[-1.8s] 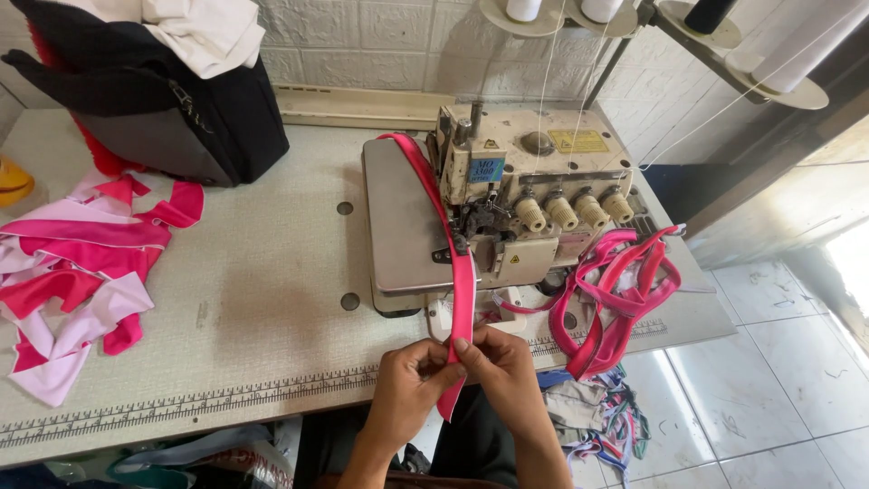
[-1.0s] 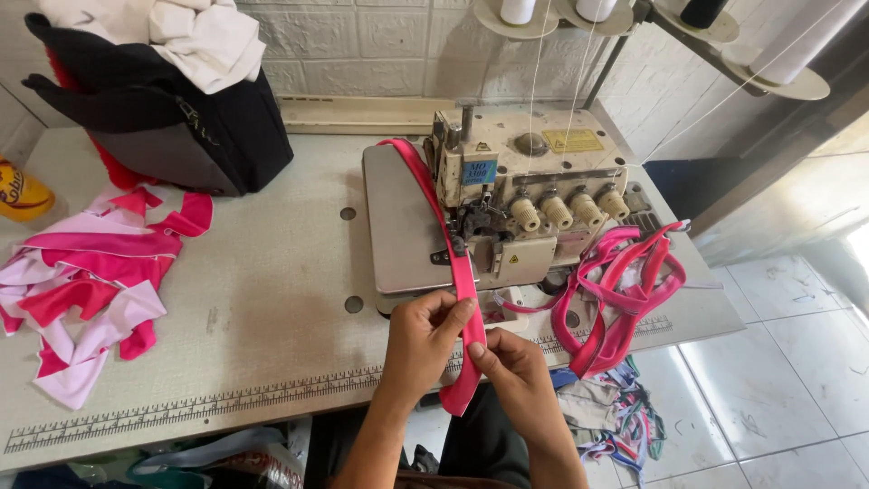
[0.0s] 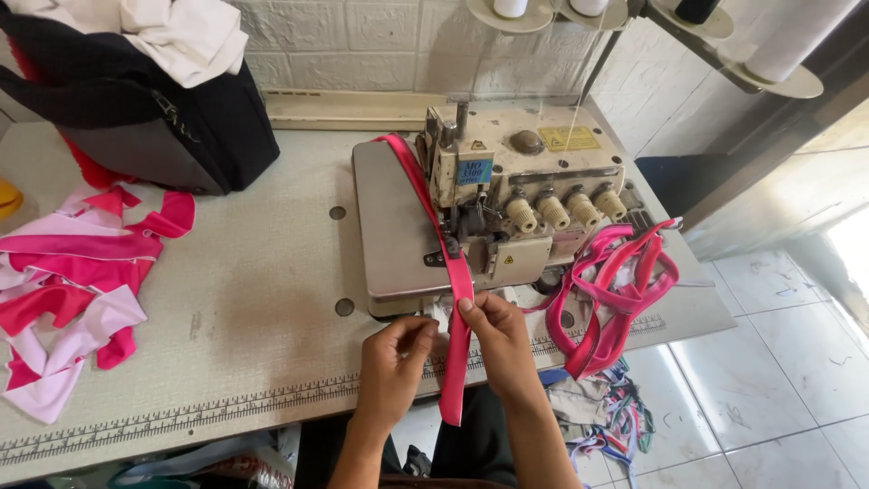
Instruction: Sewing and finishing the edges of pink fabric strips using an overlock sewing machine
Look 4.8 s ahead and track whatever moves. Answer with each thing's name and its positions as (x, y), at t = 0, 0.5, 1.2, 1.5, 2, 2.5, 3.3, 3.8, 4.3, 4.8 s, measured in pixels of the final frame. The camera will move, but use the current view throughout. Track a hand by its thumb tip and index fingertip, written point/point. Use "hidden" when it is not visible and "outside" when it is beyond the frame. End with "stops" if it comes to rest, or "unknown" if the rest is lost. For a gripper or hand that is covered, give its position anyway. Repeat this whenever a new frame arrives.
left hand: (438, 330)/(444, 327) (467, 346)/(467, 347) (462, 351)/(473, 354) (454, 345)/(465, 344) (465, 301)/(455, 336) (471, 306)/(463, 331) (455, 328)/(456, 327) (471, 346)/(469, 357) (470, 334)/(466, 317) (469, 315)/(471, 331)
right hand: (462, 300)/(462, 325) (468, 304)/(459, 319) (468, 339)/(453, 336) (465, 339)/(460, 349) (468, 344)/(464, 358) (471, 343)/(472, 366) (465, 287)/(460, 317) (480, 344)/(459, 341) (480, 336)/(475, 349) (476, 340)/(474, 358)

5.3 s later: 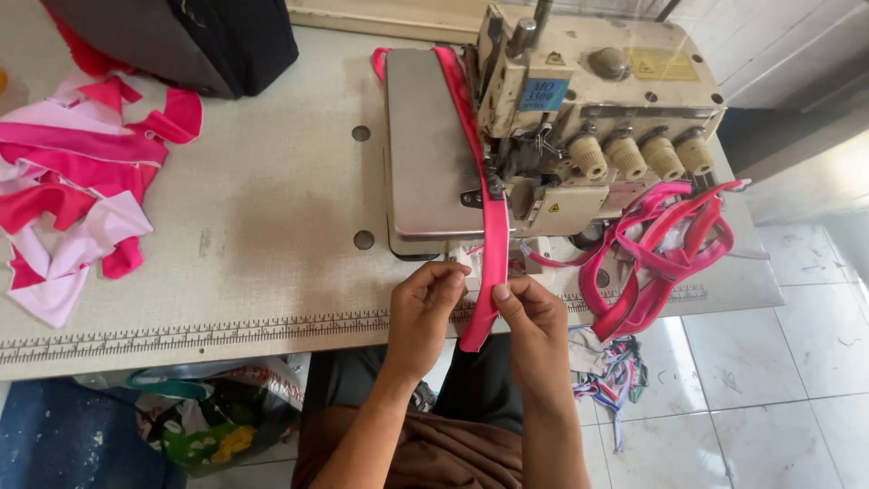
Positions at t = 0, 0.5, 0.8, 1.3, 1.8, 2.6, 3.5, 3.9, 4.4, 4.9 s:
long pink fabric strip: (487, 196) (483, 182) (482, 183) (486, 187) (489, 193) (490, 191) (479, 167) stops
left hand: (462, 275)/(473, 275) (496, 286)/(494, 280) (502, 295)/(499, 302) (499, 301)/(496, 303) (505, 256)/(500, 281) (486, 259)/(490, 281) (485, 276)/(488, 292) (483, 270)/(487, 274) (504, 277)/(503, 290) (478, 286)/(490, 287)
right hand: (498, 282)/(490, 299) (501, 237)/(490, 251) (502, 258)/(486, 258) (484, 288)/(480, 301) (506, 302)/(505, 334) (509, 303)/(504, 332) (509, 250)/(489, 272) (505, 272)/(491, 289) (491, 295)/(489, 310) (502, 296)/(499, 313)

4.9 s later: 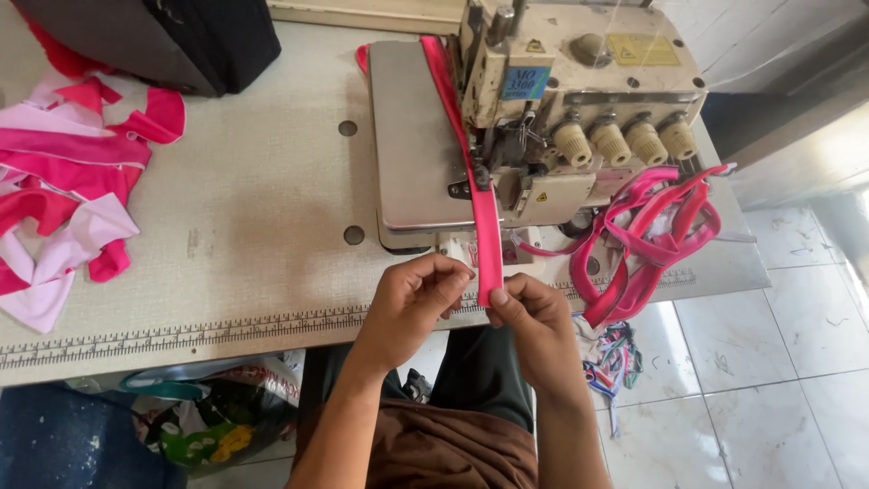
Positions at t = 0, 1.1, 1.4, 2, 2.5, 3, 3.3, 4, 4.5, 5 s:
long pink fabric strip: (468, 160) (449, 121) (449, 120) (449, 119) (445, 109) (447, 110) (448, 110) (446, 102) (441, 80) (327, 28)
left hand: (468, 277)/(480, 278) (474, 217)/(474, 210) (471, 219)/(472, 212) (470, 223)/(468, 215) (469, 222)/(467, 198) (469, 223)/(469, 200) (468, 223)/(468, 202) (471, 230)/(471, 191) (423, 38)/(424, 25) (316, 9)/(323, 11)
right hand: (492, 286)/(490, 304) (502, 232)/(484, 247) (506, 250)/(492, 257) (495, 254)/(484, 263) (494, 254)/(483, 265) (494, 254)/(484, 267) (494, 254)/(484, 265) (494, 258)/(485, 273) (499, 256)/(488, 273) (494, 262)/(483, 277)

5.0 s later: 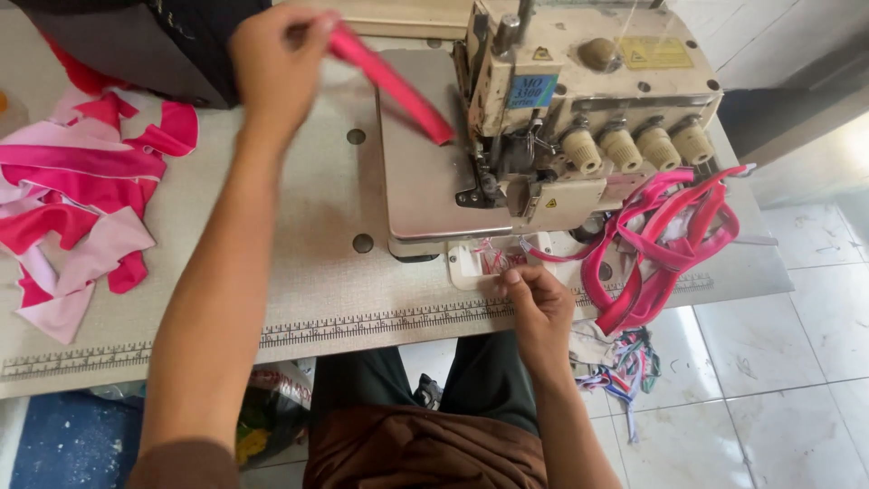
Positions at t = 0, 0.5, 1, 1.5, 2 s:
long pink fabric strip: (339, 43) (467, 360) (493, 383) (415, 328) (654, 384)
left hand: (328, 26)/(336, 28) (439, 483)/(455, 445) (502, 395)/(512, 352) (180, 225)/(168, 209) (330, 271)/(339, 257)
right hand: (508, 273)/(498, 289) (602, 262)/(598, 271) (493, 455)/(482, 448) (619, 398)/(610, 389) (690, 381)/(684, 368)

